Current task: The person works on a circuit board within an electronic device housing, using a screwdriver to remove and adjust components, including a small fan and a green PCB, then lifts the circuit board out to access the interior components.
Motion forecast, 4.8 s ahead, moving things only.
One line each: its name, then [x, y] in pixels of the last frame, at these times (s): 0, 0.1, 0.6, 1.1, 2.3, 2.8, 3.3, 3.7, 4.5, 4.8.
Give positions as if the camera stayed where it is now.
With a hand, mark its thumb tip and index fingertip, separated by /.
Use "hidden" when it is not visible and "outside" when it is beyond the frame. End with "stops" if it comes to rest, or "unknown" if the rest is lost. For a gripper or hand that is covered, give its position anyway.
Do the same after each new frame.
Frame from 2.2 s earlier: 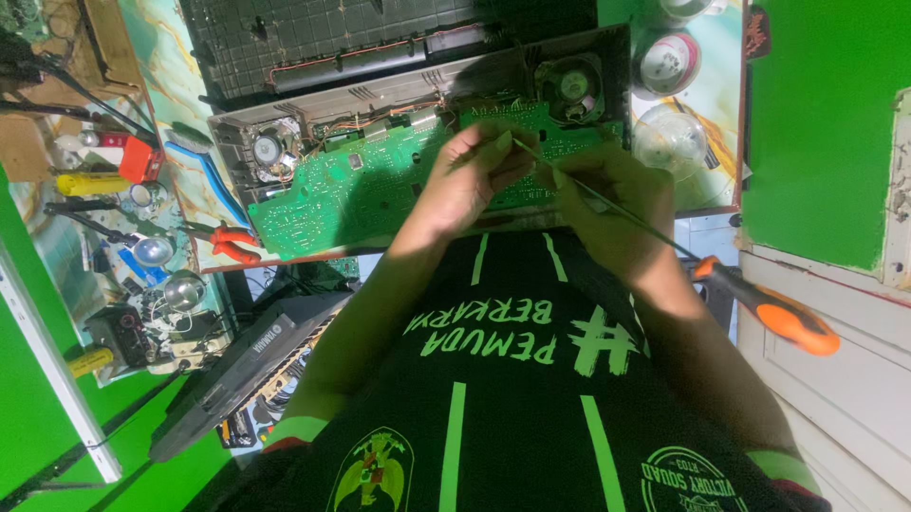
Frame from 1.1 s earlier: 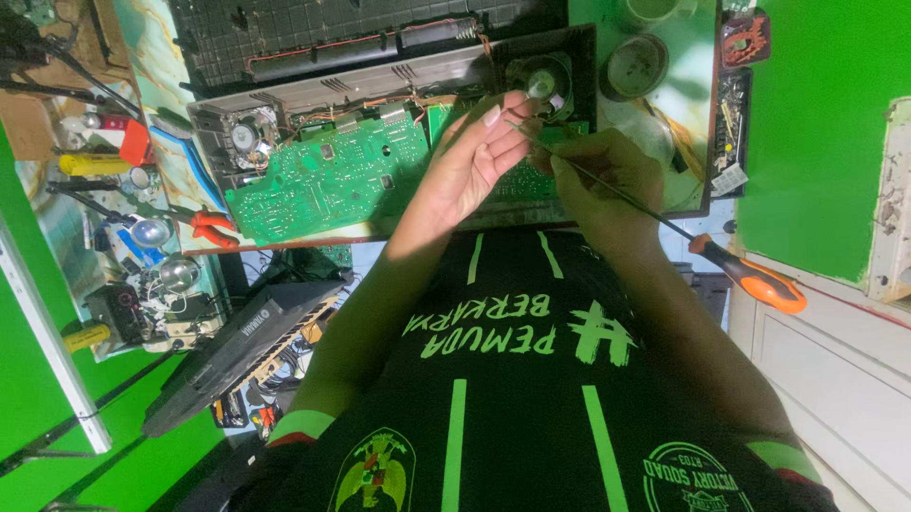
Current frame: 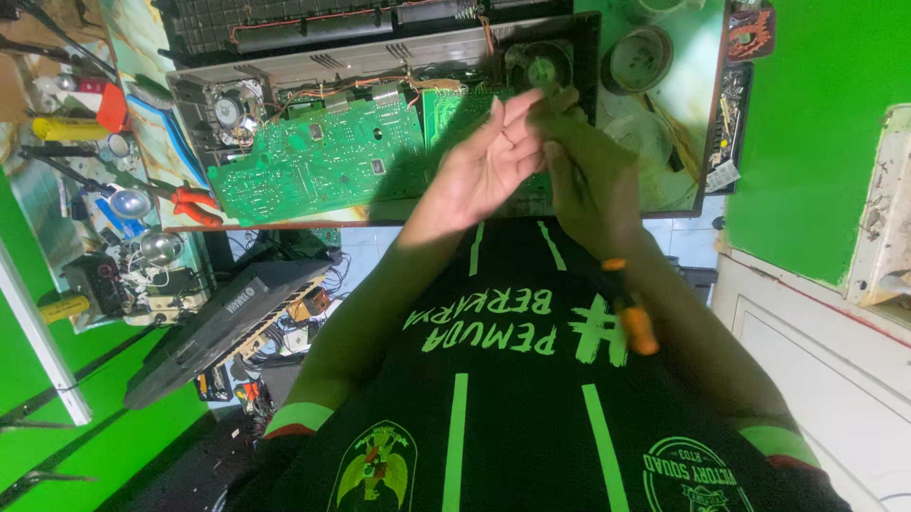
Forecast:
long screwdriver with orange and black handle: [605, 245] [590, 245] [573, 229] [570, 226] [524, 139] [563, 62] [595, 0] outside outside outside
left hand: [496, 105]/[547, 94] [509, 109]/[546, 102] [516, 118]/[556, 105] [512, 100]/[577, 116] outside/[522, 29] [578, 48]/[579, 38] [582, 23]/outside outside/[612, 21] outside outside
right hand: [554, 142]/[543, 125] [532, 150]/[527, 132] [528, 154]/[534, 138] [534, 157]/[533, 140] [583, 126]/[585, 100] [623, 22]/[623, 11] [612, 44]/[618, 20] outside outside outside

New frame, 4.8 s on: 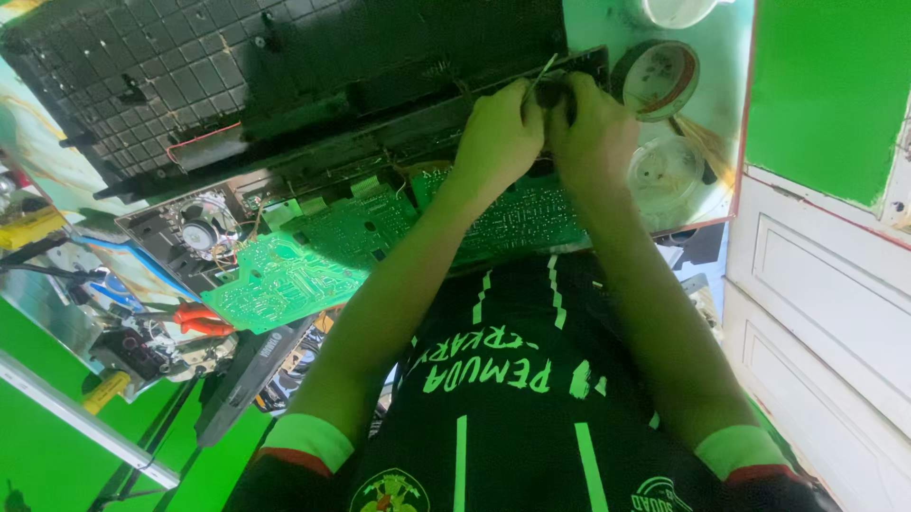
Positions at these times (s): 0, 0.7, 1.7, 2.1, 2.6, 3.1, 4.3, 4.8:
long screwdriver with orange and black handle: [539, 75] [532, 81] [530, 87] [532, 84] [533, 84] [528, 87] [520, 95] [521, 93]
left hand: [532, 99]/[533, 101] [523, 105]/[519, 89] [522, 109]/[521, 86] [521, 109]/[517, 80] [520, 108]/[517, 80] [517, 109]/[515, 83] [524, 111]/[516, 96] [524, 111]/[520, 99]
right hand: [560, 99]/[564, 87] [566, 92]/[572, 86] [553, 89]/[559, 89] [552, 88]/[559, 92] [542, 98]/[553, 91] [550, 90]/[551, 90] [553, 102]/[556, 89] [555, 108]/[553, 87]

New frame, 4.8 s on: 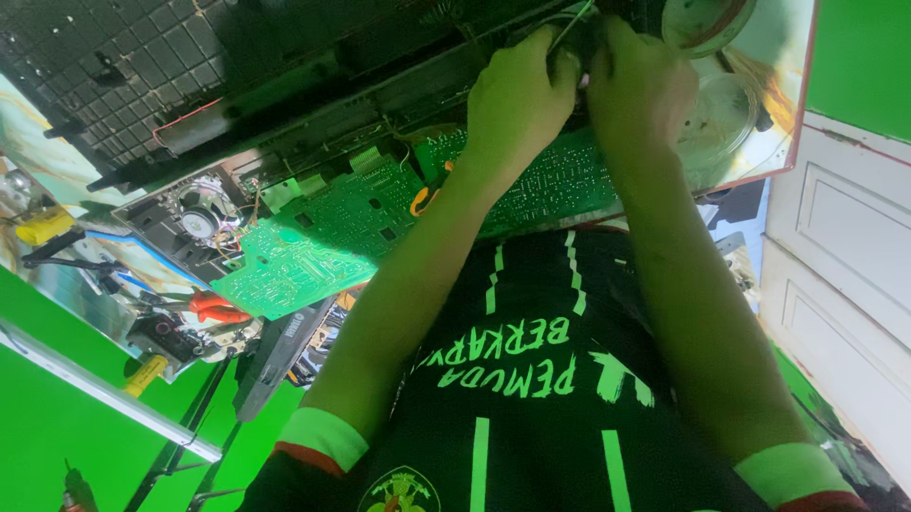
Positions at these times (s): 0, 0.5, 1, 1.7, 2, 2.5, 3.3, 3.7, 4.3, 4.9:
long screwdriver with orange and black handle: [564, 33] [567, 38] [556, 49] [472, 232] [549, 253] [542, 202] [536, 204] [533, 197] stops
left hand: [569, 56]/[562, 40] [565, 65]/[558, 57] [558, 64]/[547, 47] [305, 172]/[350, 160] [443, 133]/[502, 147] [479, 121]/[463, 95] [476, 121]/[459, 100] stops
right hand: [605, 49]/[603, 22] [587, 40]/[598, 48] [580, 68]/[581, 49] [507, 285]/[478, 216] [526, 255]/[505, 234] [525, 208]/[519, 167] [518, 209]/[512, 166] [519, 204]/[511, 164] [516, 202]/[509, 162] [526, 204]/[515, 164]

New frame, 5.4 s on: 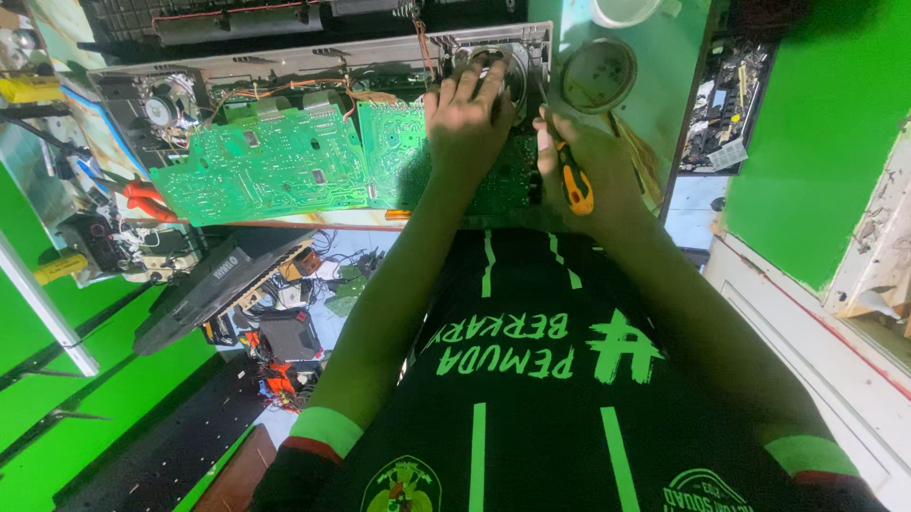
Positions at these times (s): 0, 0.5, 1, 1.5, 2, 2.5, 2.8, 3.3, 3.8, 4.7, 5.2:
long screwdriver with orange and black handle: [558, 141] [546, 144] [518, 151] [494, 134] [473, 131] [466, 145] [459, 144] [458, 144] [468, 140] [469, 133] [451, 159]
left hand: [504, 89]/[496, 62] [506, 91]/[495, 64] [511, 83]/[499, 47] [490, 75]/[483, 29] [493, 79]/[483, 25] [489, 85]/[498, 31] [485, 77]/[489, 44] [483, 78]/[488, 45] [482, 76]/[483, 44] [484, 77]/[481, 49] [487, 46]/[481, 12]
right hand: [543, 141]/[543, 107] [528, 145]/[536, 112] [502, 151]/[514, 105] [486, 145]/[496, 91] [463, 131]/[479, 87] [467, 170]/[490, 95] [451, 131]/[477, 91] [450, 142]/[477, 94] [465, 123]/[477, 86] [463, 127]/[477, 83] [440, 153]/[447, 113]

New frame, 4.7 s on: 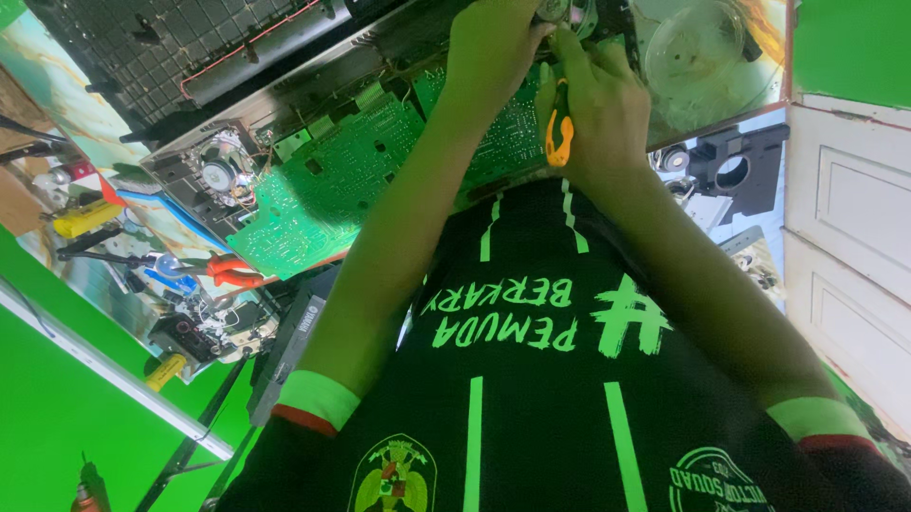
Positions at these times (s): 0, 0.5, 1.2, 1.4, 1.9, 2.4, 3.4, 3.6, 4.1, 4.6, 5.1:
long screwdriver with orange and black handle: [561, 85] [558, 115] [563, 104] [572, 83] [575, 71] [584, 68] [600, 71] [602, 75] [600, 74] [598, 75] [606, 68]
left hand: [554, 25]/outside outside outside [544, 2]/outside outside [545, 0]/outside [538, 20]/[524, 26] [535, 22]/[520, 18] [531, 1]/outside outside outside
right hand: [551, 82]/[560, 27] [543, 114]/[545, 67] [553, 106]/[550, 63] [557, 79]/[558, 41] [558, 68]/[555, 37] [576, 88]/[567, 29] [581, 76]/[569, 36] [580, 76]/[570, 43] [581, 77]/[569, 36] [583, 93]/[563, 41] [586, 72]/[571, 42]

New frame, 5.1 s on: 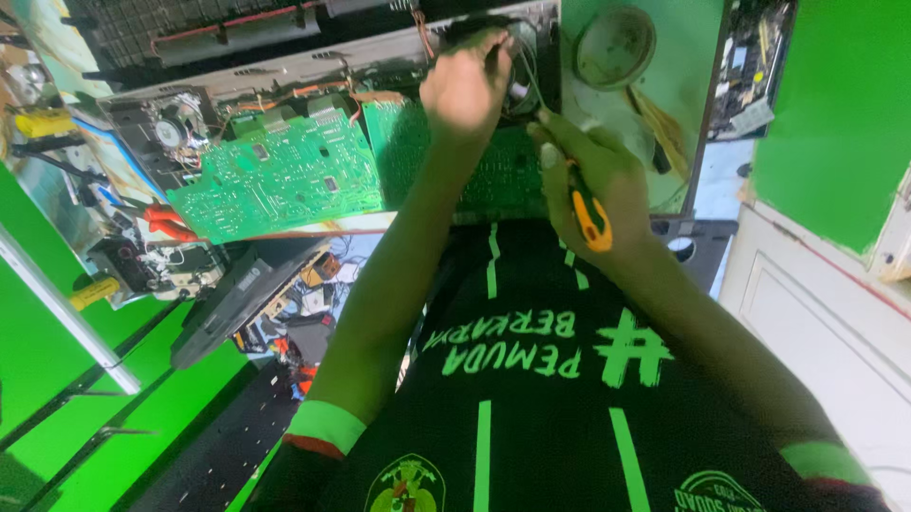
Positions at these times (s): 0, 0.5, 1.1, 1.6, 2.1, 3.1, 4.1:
long screwdriver with orange and black handle: [565, 154] [582, 145] [593, 174] [616, 173] [611, 181] [617, 193] [696, 200]
left hand: [507, 47]/[494, 31] [477, 41]/[480, 23] [469, 28]/[487, 21] [489, 24]/outside [492, 25]/[505, 8] [500, 18]/outside [611, 61]/[623, 20]
right hand: [547, 152]/[539, 121] [577, 148]/[565, 118] [587, 164]/[569, 126] [591, 154]/[593, 128] [592, 157]/[587, 141] [602, 157]/[599, 147] [636, 123]/[644, 86]

